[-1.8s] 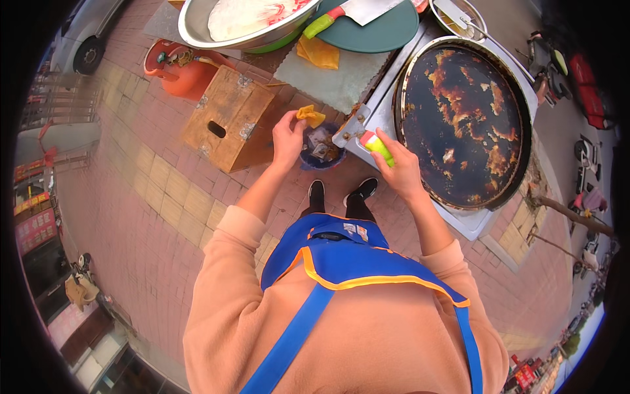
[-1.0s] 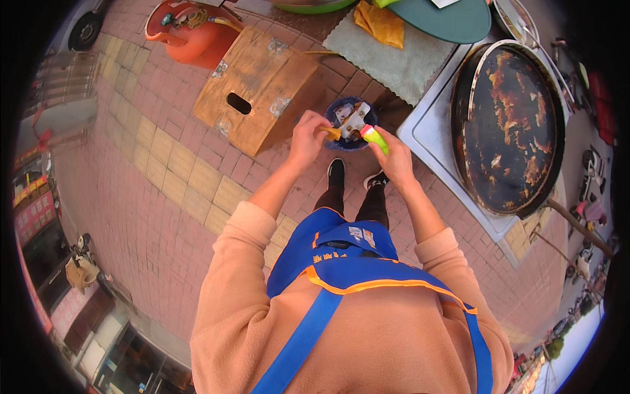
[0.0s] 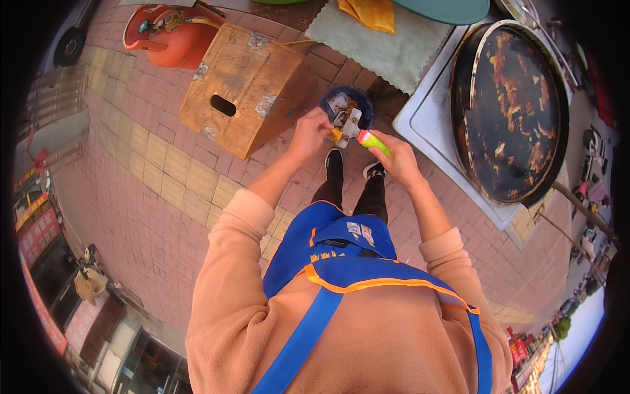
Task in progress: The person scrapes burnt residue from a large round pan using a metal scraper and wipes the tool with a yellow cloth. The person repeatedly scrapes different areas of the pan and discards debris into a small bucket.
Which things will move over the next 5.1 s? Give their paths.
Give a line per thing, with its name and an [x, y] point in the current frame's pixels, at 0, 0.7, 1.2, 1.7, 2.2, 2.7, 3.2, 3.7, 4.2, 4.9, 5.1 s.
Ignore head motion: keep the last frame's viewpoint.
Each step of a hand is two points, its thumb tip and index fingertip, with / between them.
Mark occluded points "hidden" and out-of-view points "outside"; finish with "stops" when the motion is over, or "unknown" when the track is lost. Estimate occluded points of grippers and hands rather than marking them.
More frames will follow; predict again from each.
metal scraper with green and red handle: [361, 135] [361, 136] [360, 139] [363, 145] [377, 172] [387, 186] [400, 189] [482, 208] [497, 195] [503, 197] [498, 198]
small crumpled yellow cloth: [335, 133] [340, 128] [342, 125] [349, 119] [350, 119] [340, 122] [346, 131] [429, 66] [417, 57] stops
small blue waste bucket: [346, 111] [346, 111] [346, 111] [346, 111] [346, 111] [346, 111] [359, 122] stops
left hand: [326, 129]/[326, 126] [333, 123]/[331, 122] [335, 122]/[332, 121] [342, 118]/[338, 117] [342, 120]/[340, 117] [335, 124]/[335, 124] [335, 128]/[335, 128] [419, 61]/[423, 57] [407, 53]/[411, 47] stops
right hand: [371, 150]/[373, 131] [372, 150]/[372, 132] [370, 152]/[370, 134] [372, 159]/[374, 142] [385, 185]/[386, 169] [394, 200]/[396, 184] [403, 207]/[413, 187] [472, 224]/[485, 216] [493, 203]/[502, 197] [498, 204]/[506, 200] [494, 204]/[501, 200]

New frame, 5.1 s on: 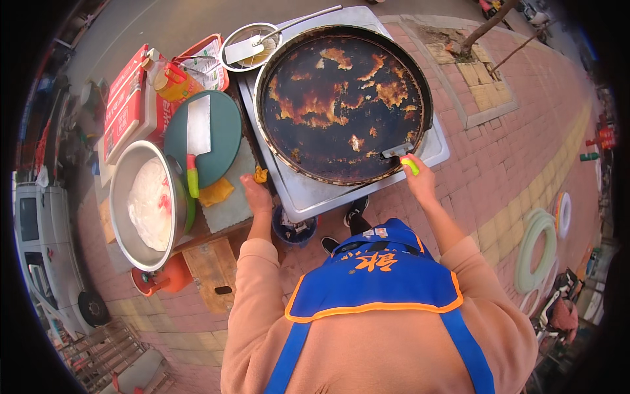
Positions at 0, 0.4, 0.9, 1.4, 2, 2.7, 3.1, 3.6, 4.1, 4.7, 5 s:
metal scraper with green and red handle: [404, 158] [402, 158] [395, 161] [396, 139] [396, 120] [393, 103] [392, 94] [387, 83] [387, 77] [380, 74] [375, 71]
small crumpled yellow cloth: [260, 174] [262, 175] [260, 176] [260, 177] [258, 181] [255, 183] [255, 185] [255, 188] [255, 192] [250, 197] [249, 199]
left hand: [256, 181]/[253, 176] [255, 181]/[253, 175] [255, 182]/[253, 176] [256, 183]/[253, 176] [254, 187]/[252, 181] [251, 189]/[249, 183] [251, 190]/[249, 184] [251, 194]/[249, 189] [251, 199]/[248, 192] [240, 198]/[243, 196] [241, 200]/[242, 197]
right hand: [405, 166]/[409, 154] [404, 166]/[407, 153] [398, 167]/[399, 159] [398, 143]/[400, 138] [398, 125]/[399, 120] [396, 107]/[396, 102] [394, 98]/[395, 94] [392, 87]/[391, 81] [392, 81]/[389, 76] [385, 79]/[383, 75] [381, 76]/[378, 72]

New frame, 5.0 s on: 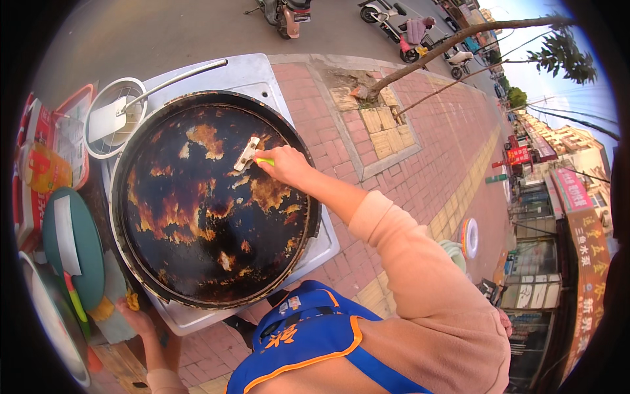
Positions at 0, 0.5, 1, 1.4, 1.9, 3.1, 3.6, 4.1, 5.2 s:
metal scraper with green and red handle: [254, 157] [248, 146] [241, 140] [228, 137] [220, 133] [217, 132] [179, 153] [249, 183] [272, 276]
small crumpled yellow cloth: [133, 300] [137, 302] [139, 302] [140, 301] [141, 302] [139, 302] [139, 302] [138, 300] [131, 285]
right hand: [260, 164]/[258, 157] [256, 153]/[252, 145] [252, 145]/[245, 137] [240, 139]/[233, 132] [234, 133]/[223, 128] [232, 131]/[219, 126] [192, 152]/[181, 149] [265, 193]/[252, 176] [279, 287]/[275, 272]

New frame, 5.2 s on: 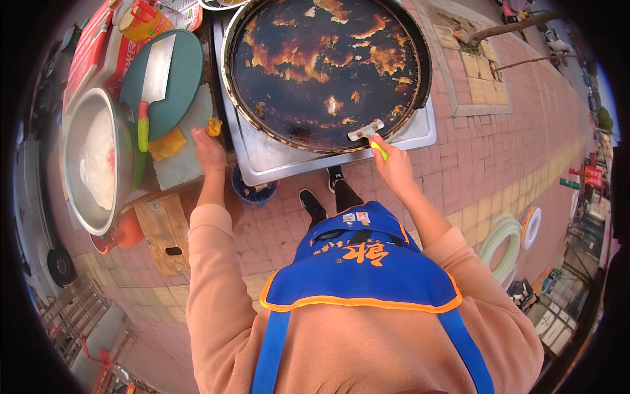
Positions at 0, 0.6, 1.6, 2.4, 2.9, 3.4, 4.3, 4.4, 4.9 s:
metal scraper with green and red handle: [371, 138] [367, 102] [361, 58] [344, 28] [297, 5] [355, 114] [359, 114] [358, 109] [349, 83]
small crumpled yellow cloth: [214, 127] [215, 128] [215, 135] [216, 139] [217, 139] [215, 131] [217, 126] stops
right hand: [375, 150]/[374, 136] [369, 113]/[371, 102] [364, 66]/[364, 59] [348, 35]/[347, 29] [304, 13]/[303, 2] [366, 128]/[364, 105] [365, 125]/[366, 110] [363, 119]/[364, 105] [353, 93]/[356, 82]

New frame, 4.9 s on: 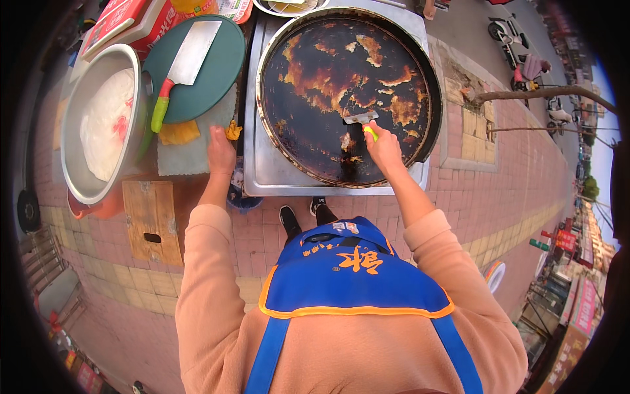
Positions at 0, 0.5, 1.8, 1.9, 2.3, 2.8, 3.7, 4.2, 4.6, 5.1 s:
metal scraper with green and red handle: [365, 123] [363, 106] [360, 89] [358, 85] [355, 71] [348, 54] [333, 29] [319, 85] [241, 182] [219, 196]
small crumpled yellow cloth: [233, 130] [233, 134] [232, 135] [231, 135] [232, 138] [232, 139] [231, 141] [235, 135] [192, 183] [185, 206]
left hand: [224, 135]/[223, 129] [223, 137]/[222, 129] [222, 140]/[222, 132] [222, 141]/[221, 132] [221, 143]/[221, 134] [222, 144]/[222, 136] [222, 146]/[221, 137] [223, 141]/[222, 136] [187, 189]/[184, 184] [182, 210]/[175, 209]
right hand: [367, 134]/[371, 124] [365, 116]/[370, 107] [361, 99]/[365, 91] [360, 94]/[365, 87] [357, 80]/[361, 72] [351, 61]/[355, 55] [335, 35]/[340, 29] [324, 102]/[332, 86] [259, 190]/[253, 177] [236, 201]/[226, 191]

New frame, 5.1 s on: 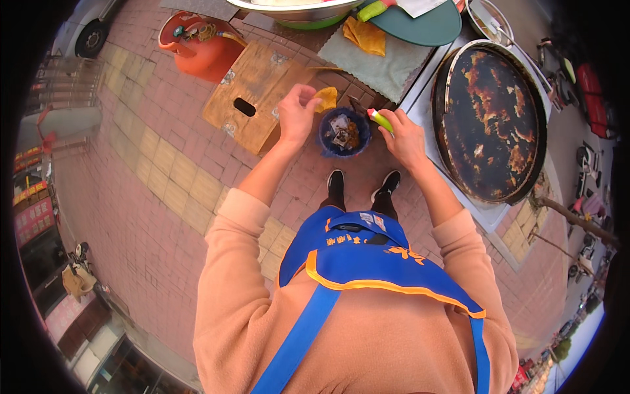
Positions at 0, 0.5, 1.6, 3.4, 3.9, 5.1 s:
metal scraper with green and red handle: [370, 112] [364, 115] [366, 118] [403, 126] [486, 173] [496, 189]
small crumpled yellow cloth: [326, 98] [335, 103] [339, 106] [342, 125] [338, 137] [338, 139]
left hand: [318, 99]/[313, 92] [327, 103]/[326, 99] [332, 106]/[332, 101] [333, 125]/[333, 121] [332, 139]/[330, 135] [335, 140]/[332, 136]
right hand: [381, 129]/[382, 113] [375, 131]/[372, 112] [375, 134]/[372, 115] [405, 146]/[413, 127] [483, 189]/[492, 177] [496, 198]/[496, 193]

